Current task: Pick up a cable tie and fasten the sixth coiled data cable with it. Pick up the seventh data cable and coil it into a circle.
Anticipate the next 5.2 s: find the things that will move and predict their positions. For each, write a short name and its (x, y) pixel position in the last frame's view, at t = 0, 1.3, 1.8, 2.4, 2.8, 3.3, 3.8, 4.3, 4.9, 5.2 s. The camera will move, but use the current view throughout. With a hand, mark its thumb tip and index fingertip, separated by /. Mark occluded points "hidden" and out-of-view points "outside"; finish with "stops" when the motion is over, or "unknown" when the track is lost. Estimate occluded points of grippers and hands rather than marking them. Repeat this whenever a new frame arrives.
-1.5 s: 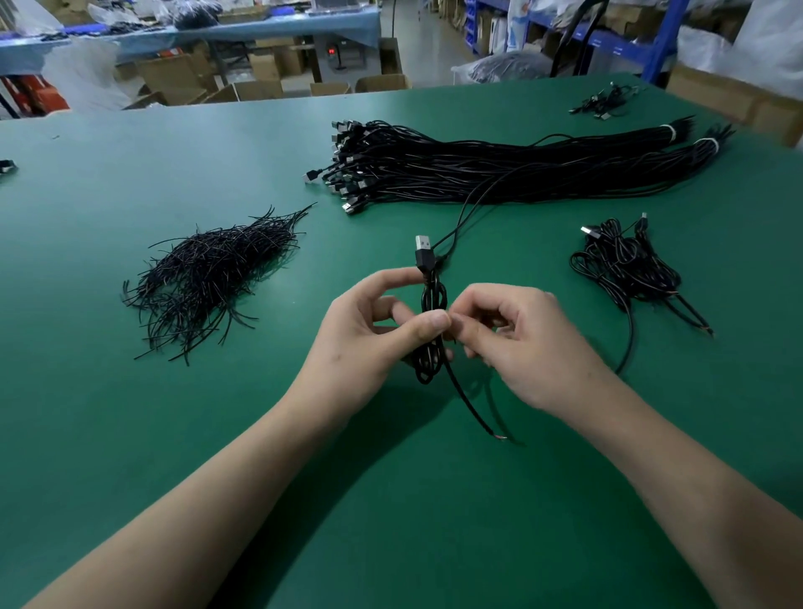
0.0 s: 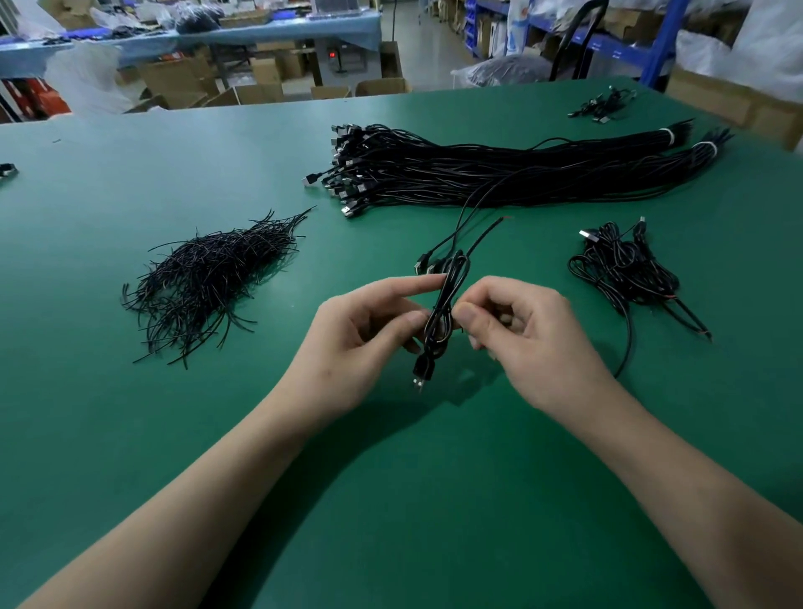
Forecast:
black USB data cable: (440, 319) (445, 323) (424, 331) (432, 320) (429, 336) (420, 311) (583, 237) (628, 251) (611, 261) (611, 261)
black twist tie: (445, 316) (451, 310) (434, 325) (442, 320) (437, 331) (429, 301) hidden hidden hidden hidden
black USB data cable: (474, 198) (474, 198) (474, 198) (474, 198) (474, 198) (474, 198) (474, 198) (474, 198) (456, 190) (458, 187)
left hand: (423, 316)/(444, 278) (437, 324)/(447, 296) (430, 304)/(415, 288) (438, 315)/(431, 322) (440, 314)/(430, 351) (417, 285)/(416, 319) (414, 290)/(442, 301) (439, 317)/(448, 317) (428, 242)/(420, 231) (435, 239)/(422, 239)
right hand: (454, 306)/(459, 331) (452, 312)/(453, 335) (443, 318)/(450, 334) (442, 317)/(445, 340) (444, 325)/(457, 337) (436, 315)/(429, 341) (569, 243)/(597, 283) (628, 205)/(691, 266) (461, 293)/(480, 282) (445, 273)/(455, 257)

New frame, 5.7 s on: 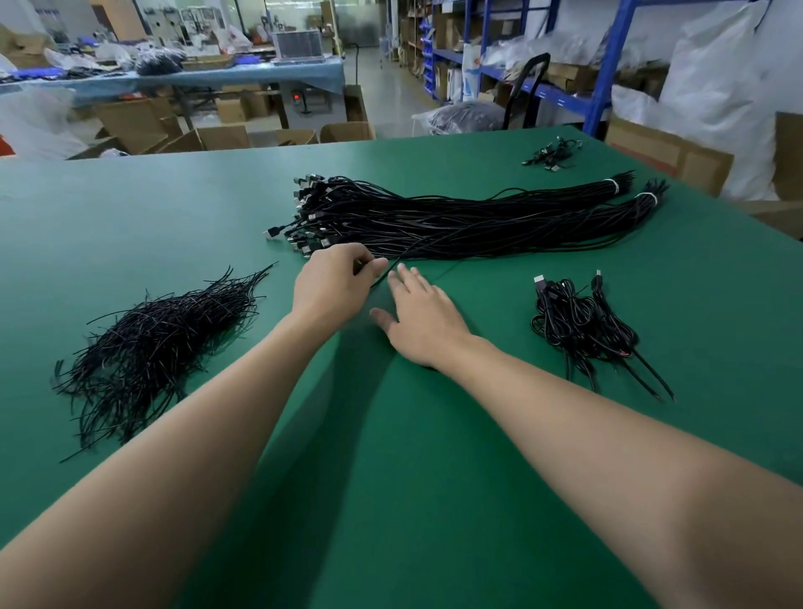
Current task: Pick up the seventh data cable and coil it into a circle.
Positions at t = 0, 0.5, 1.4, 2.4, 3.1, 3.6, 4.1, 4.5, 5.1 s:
black USB data cable: (420, 246) (376, 249) (451, 298) (423, 362) (403, 384) (410, 374) (468, 365) (409, 384) (472, 375)
left hand: (385, 257)/(374, 273) (316, 242)/(323, 272) (391, 398)/(389, 403) (417, 305)/(423, 306) (384, 358)/(411, 335) (392, 357)/(404, 348) (447, 395)/(447, 408) (406, 354)/(382, 354) (430, 373)/(433, 417)
right hand: (375, 307)/(396, 266) (390, 278)/(422, 240) (425, 307)/(390, 322) (406, 401)/(381, 443) (413, 390)/(383, 445) (422, 392)/(401, 410) (456, 291)/(411, 291) (415, 349)/(389, 404) (461, 296)/(424, 329)

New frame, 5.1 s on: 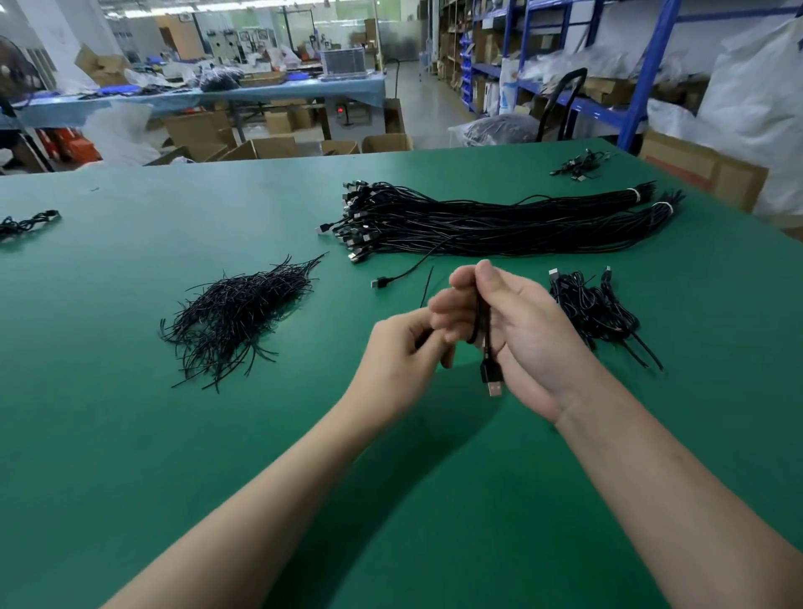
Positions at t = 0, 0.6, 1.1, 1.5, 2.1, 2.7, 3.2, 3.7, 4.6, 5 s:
black USB data cable: (483, 321) (461, 339) (482, 331) (479, 305) (465, 349) (459, 379) (435, 367) (445, 370) (424, 381) (456, 349)
left hand: (452, 327)/(453, 358) (460, 310)/(437, 310) (455, 317)/(460, 341) (462, 348)/(465, 361) (452, 323)/(458, 321) (433, 356)/(427, 358) (418, 337)/(414, 340) (415, 332)/(414, 332) (435, 362)/(419, 397) (430, 339)/(411, 368)
right hand: (478, 264)/(449, 285) (448, 304)/(441, 358) (472, 270)/(442, 302) (466, 275)/(447, 304) (456, 332)/(457, 375) (435, 355)/(423, 390) (442, 342)/(423, 367) (439, 341)/(419, 388) (422, 371)/(436, 370) (438, 350)/(447, 339)

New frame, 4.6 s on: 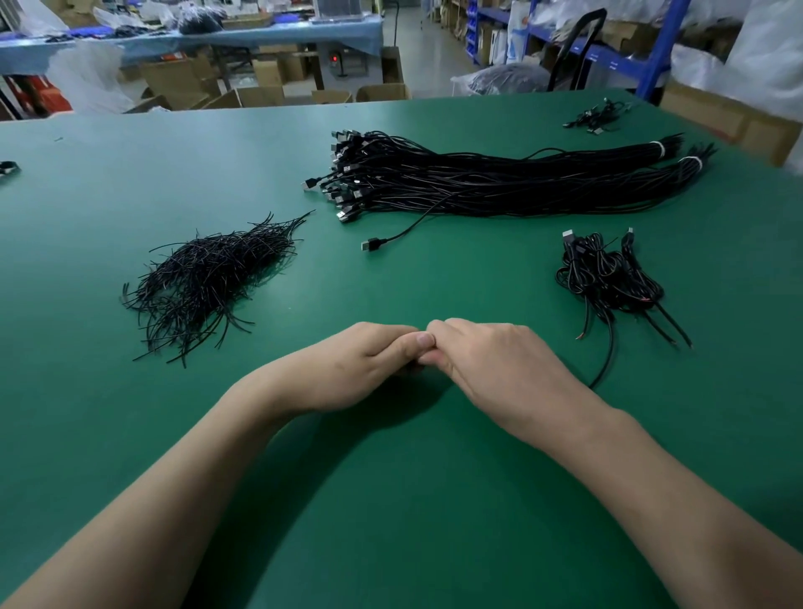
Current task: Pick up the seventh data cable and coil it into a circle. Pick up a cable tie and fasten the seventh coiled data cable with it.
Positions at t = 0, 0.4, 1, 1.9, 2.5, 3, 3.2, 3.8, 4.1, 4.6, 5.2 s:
black USB data cable: (420, 358) (459, 321) (466, 287) (463, 323) (457, 325) (458, 325) (457, 325) (454, 327) (452, 327) (452, 324) (448, 329)
black twist tie: hidden hidden hidden hidden hidden (280, 308) (277, 308) (259, 276) (239, 253) (435, 301) (442, 312)
left hand: (433, 336)/(414, 375) (428, 309)/(405, 342) (441, 291)/(446, 338) (264, 291)/(268, 278) (230, 321)/(258, 313) (269, 305)/(276, 304) (272, 305)/(272, 304) (265, 278)/(265, 280) (239, 251)/(238, 253) (426, 289)/(424, 289) (436, 319)/(435, 310)
right hand: (418, 346)/(435, 345) (438, 322)/(448, 309) (457, 289)/(436, 292) (455, 301)/(442, 324) (448, 301)/(436, 325) (449, 302)/(436, 326) (448, 302)/(435, 326) (446, 304)/(433, 330) (445, 303)/(434, 330) (445, 297)/(428, 321) (444, 305)/(426, 324)

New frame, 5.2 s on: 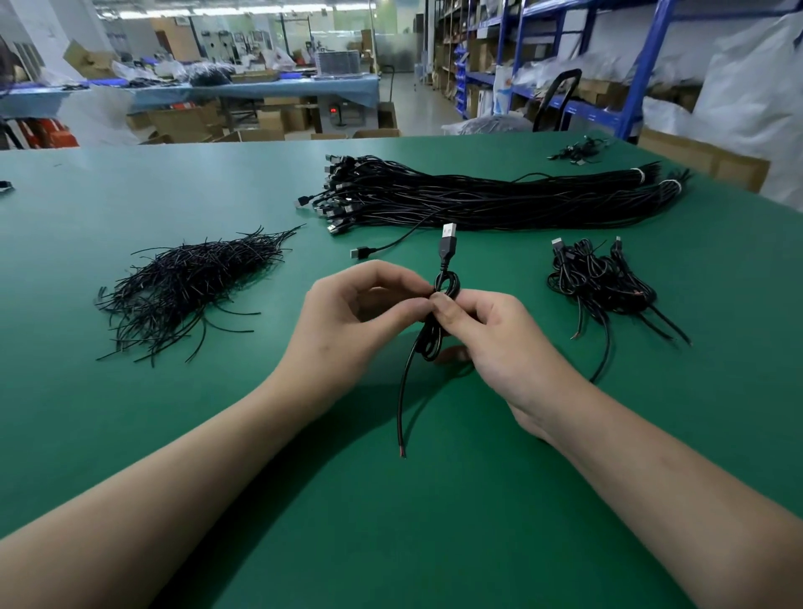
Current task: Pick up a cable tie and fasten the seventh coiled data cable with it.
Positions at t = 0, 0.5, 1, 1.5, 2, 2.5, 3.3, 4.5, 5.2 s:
black USB data cable: (437, 319) (444, 319) (437, 319) (436, 321) (436, 315) (438, 306) (416, 292) (418, 308) (428, 298)
black twist tie: (430, 299) (433, 303) (432, 307) (439, 312) (446, 311) (448, 295) (433, 289) (427, 299) (439, 298)
left hand: (424, 307)/(423, 296) (420, 310)/(430, 296) (420, 311)/(410, 290) (420, 318)/(422, 285) (427, 317)/(433, 296) (430, 310)/(441, 283) (414, 293)/(420, 278) (420, 300)/(425, 297) (426, 305)/(436, 264)
right hand: (433, 295)/(414, 315) (439, 295)/(420, 322) (426, 302)/(421, 333) (424, 305)/(415, 343) (425, 298)/(423, 322) (433, 282)/(448, 307) (421, 300)/(415, 303) (425, 301)/(437, 300) (440, 293)/(438, 310)

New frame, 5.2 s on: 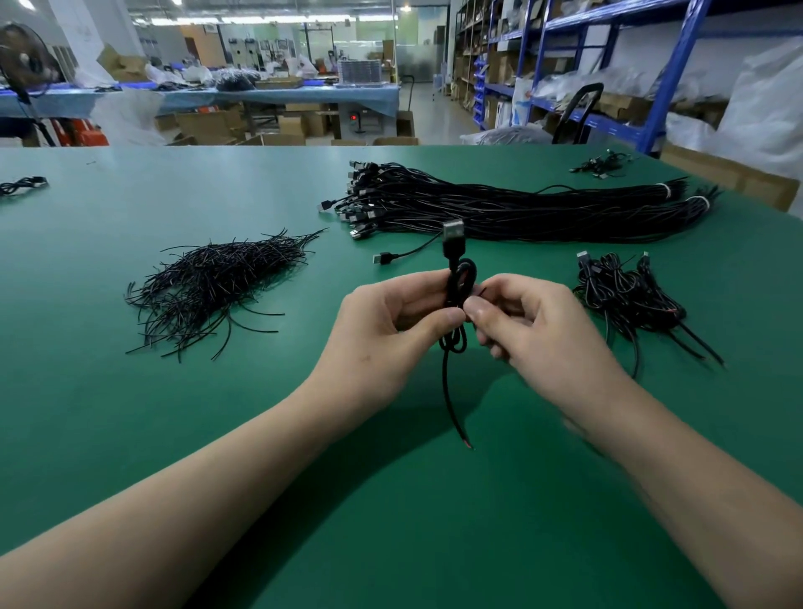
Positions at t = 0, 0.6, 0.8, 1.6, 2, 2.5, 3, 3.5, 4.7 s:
black twist tie: (468, 308) (476, 288) (463, 293) (473, 307) (466, 305) (467, 306) (467, 293) (466, 304) (466, 300)
left hand: (455, 315)/(467, 273) (442, 266)/(479, 273) (455, 283)/(444, 298) (462, 306)/(463, 284) (440, 263)/(443, 322) (463, 308)/(462, 294) (443, 266)/(451, 319) (463, 306)/(467, 290) (453, 291)/(451, 286)

